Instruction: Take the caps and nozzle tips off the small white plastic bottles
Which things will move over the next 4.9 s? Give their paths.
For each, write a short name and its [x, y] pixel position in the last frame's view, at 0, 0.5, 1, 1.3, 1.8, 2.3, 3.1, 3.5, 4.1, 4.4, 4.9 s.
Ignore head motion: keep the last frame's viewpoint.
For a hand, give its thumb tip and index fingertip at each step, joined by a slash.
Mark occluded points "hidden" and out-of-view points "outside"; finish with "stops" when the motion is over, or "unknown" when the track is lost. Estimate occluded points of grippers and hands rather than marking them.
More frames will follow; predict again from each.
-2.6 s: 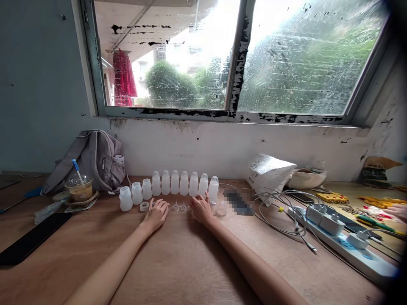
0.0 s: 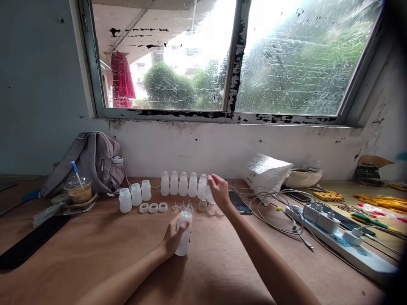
small white plastic bottle: [183, 237] [183, 234] [183, 234] [182, 236] [179, 239] [174, 232] [177, 220] [172, 212] [157, 186] stops
clear plastic bottle cap: [209, 191] [226, 211] [224, 216] stops
white plastic screw ring: [186, 217] [184, 213] [184, 213] [183, 214] [182, 214] [180, 210] [191, 194] [192, 196] [188, 226] [188, 226] [178, 218]
clear nozzle tip: [187, 210] [185, 205] [185, 205] [184, 205] [184, 204] [183, 204] [193, 189] [195, 190] [189, 219] [189, 219] [181, 215]
left hand: [188, 219]/[189, 224] [187, 215]/[189, 218] [186, 215]/[188, 219] [194, 228]/[189, 216] [185, 227]/[189, 226] [184, 225]/[186, 219] [181, 219]/[180, 209] [177, 205]/[176, 197] [162, 180]/[157, 176] [162, 183]/[157, 178] [175, 219]/[177, 208]
right hand: [207, 178]/[207, 188] [223, 210]/[225, 205] [210, 198]/[213, 198] [174, 208]/[183, 211] [177, 207]/[178, 210] [183, 199]/[187, 203] [195, 188]/[195, 189] [195, 188]/[195, 190] [191, 221]/[187, 220] [189, 226]/[185, 219] [182, 218]/[180, 214]

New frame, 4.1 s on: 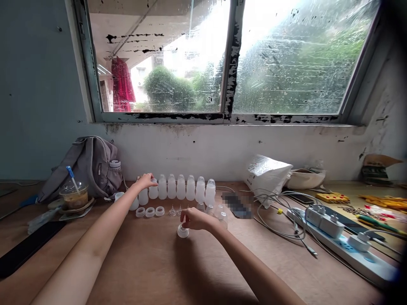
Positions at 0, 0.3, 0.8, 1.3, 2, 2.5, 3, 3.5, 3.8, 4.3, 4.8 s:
small white plastic bottle: [162, 189] [162, 189] [162, 189] [162, 189] [162, 189] [162, 189] [162, 189] [164, 188] [164, 207] [179, 238] [167, 241]
clear plastic bottle cap: [162, 177] [162, 177] [162, 177] [162, 177] [162, 177] [162, 177] [162, 177] [163, 179] [168, 198] [190, 230] [213, 198]
white plastic screw ring: [183, 231] [183, 231] [172, 223] [161, 233] [143, 223] [138, 220] stops
clear nozzle tip: [184, 225] [184, 224] [175, 221] [165, 232] [173, 221] [172, 218] [172, 219] [172, 219] [172, 219] [172, 219] hidden
left hand: [158, 184]/[154, 180] [158, 187]/[153, 182] [169, 225]/[172, 212] [168, 243]/[167, 232] [148, 224]/[144, 221] [142, 222]/[137, 218] [154, 201]/[154, 195] [166, 185]/[165, 178] [166, 208]/[168, 195] [187, 246]/[184, 227] [178, 235]/[175, 231]
right hand: [186, 226]/[182, 225] [184, 232]/[181, 225] [177, 223]/[175, 220] [168, 236]/[167, 233] [177, 222]/[176, 217] [177, 221]/[176, 220] [181, 222]/[179, 223] [192, 219]/[189, 219] [192, 214]/[189, 214] [182, 227]/[185, 226] [217, 193]/[216, 195]

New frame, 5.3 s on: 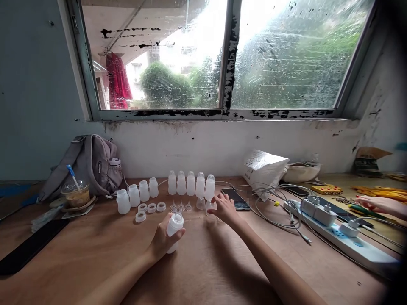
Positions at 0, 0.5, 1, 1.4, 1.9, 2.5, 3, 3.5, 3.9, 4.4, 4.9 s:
small white plastic bottle: [173, 235] [177, 230] [179, 233] [172, 244] [174, 248] [171, 247] [173, 225] [172, 217] [164, 185] stops
white plastic screw ring: [177, 219] [181, 218] [185, 219] [181, 219] [185, 225] [187, 216] [194, 215] [194, 226] [192, 230] stops
clear nozzle tip: [179, 213] [183, 212] [183, 212] [184, 213] [189, 218] [191, 211] [196, 210] [195, 219] [193, 224] stops
left hand: [184, 228]/[179, 225] [187, 234]/[181, 222] [188, 240]/[186, 228] [180, 240]/[185, 234] [181, 231]/[187, 236] [176, 224]/[186, 236] [179, 232]/[173, 207] [170, 220]/[172, 209] [165, 182]/[163, 176] [165, 184]/[165, 180] [164, 184]/[165, 178]
right hand: [209, 211]/[212, 204] [200, 208]/[202, 204] [182, 221]/[191, 224] [187, 224]/[180, 213] [189, 213]/[193, 219] [195, 210]/[194, 211] [197, 206]/[196, 209] [192, 218]/[192, 220] [192, 228]/[190, 224] stops

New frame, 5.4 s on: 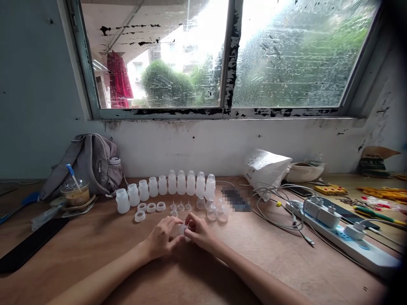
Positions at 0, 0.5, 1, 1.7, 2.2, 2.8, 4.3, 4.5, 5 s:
small white plastic bottle: [172, 184] [172, 184] [172, 184] [172, 184] [172, 184] [172, 184] [168, 221] [174, 227] [171, 228]
clear plastic bottle cap: [172, 173] [172, 173] [172, 173] [172, 173] [172, 173] [172, 173] [189, 216] [192, 222] [191, 219]
white plastic screw ring: [180, 230] [174, 235] [166, 228] [146, 216] stops
clear nozzle tip: [184, 229] [179, 234] [189, 222] [182, 217] [180, 212] stops
left hand: [181, 236]/[183, 224] [178, 244]/[178, 231] [167, 234]/[166, 228] [152, 215]/[149, 214] [154, 217]/[154, 205] [155, 216]/[155, 205] [169, 228]/[167, 211] [171, 235]/[174, 221] [171, 219]/[174, 225]
right hand: [187, 231]/[187, 227] [184, 236]/[182, 232] [189, 225]/[188, 219] [187, 225]/[183, 223] [185, 226]/[182, 218] [184, 226]/[181, 217] [189, 216]/[191, 212] [189, 217]/[187, 215] [192, 216]/[186, 212]

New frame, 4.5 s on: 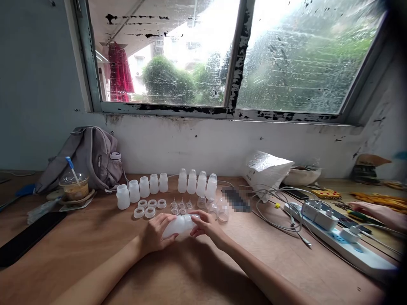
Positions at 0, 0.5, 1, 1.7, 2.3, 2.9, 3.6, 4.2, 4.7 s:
small white plastic bottle: [176, 226] [173, 227] [168, 224] [167, 215] [179, 229] [174, 227] [173, 229] [179, 235] [174, 223]
clear plastic bottle cap: [195, 221] [195, 218] [203, 202] [204, 211] stops
white plastic screw ring: hidden hidden [183, 214] [177, 204] [193, 223] [190, 222] [189, 220] [195, 211] [194, 217]
clear nozzle tip: hidden hidden [189, 211] [182, 199] [188, 208] [196, 220] [195, 218] [201, 209] [200, 213]
left hand: [174, 234]/[177, 220] [175, 218]/[177, 223] [167, 212]/[174, 220] [167, 211]/[169, 211] [180, 236]/[180, 222] [173, 217]/[173, 224] [172, 217]/[178, 218] [179, 231]/[186, 230] [180, 235]/[176, 212]
right hand: [193, 217]/[190, 215] [196, 216]/[189, 211] [208, 202]/[204, 194] [202, 211]/[201, 203] [194, 214]/[193, 223] [197, 214]/[195, 216] [199, 217]/[197, 216] [206, 208]/[205, 209] [202, 213]/[202, 214]

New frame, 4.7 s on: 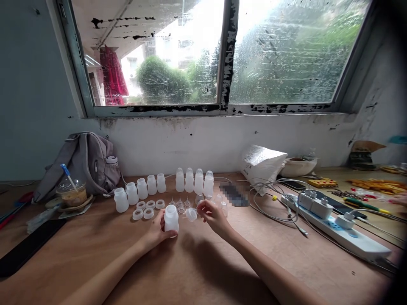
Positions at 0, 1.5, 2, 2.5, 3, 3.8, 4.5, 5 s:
small white plastic bottle: [171, 221] [171, 182] stops
small white plastic bottle: [180, 180] [180, 180] [180, 180] [180, 180] [180, 180] [180, 180] [179, 181] [175, 206]
white plastic screw ring: [191, 214] [189, 230] [183, 231] [174, 228] [161, 215] [158, 213] stops
clear nozzle tip: [196, 210] [190, 223] [187, 230] [192, 222] [189, 208] stops
left hand: [177, 233]/[173, 211] [173, 177]/[172, 173] [187, 243]/[188, 227] [175, 233]/[174, 226] [162, 218]/[162, 215] [159, 216]/[161, 211] [154, 209]/[158, 208] [175, 219]/[170, 199]
right hand: [198, 210]/[198, 211] [189, 229]/[189, 225] [192, 233]/[190, 232] [194, 227]/[187, 220] [192, 209]/[188, 205] [186, 202]/[186, 199] [177, 177]/[180, 171] [188, 198]/[187, 195]

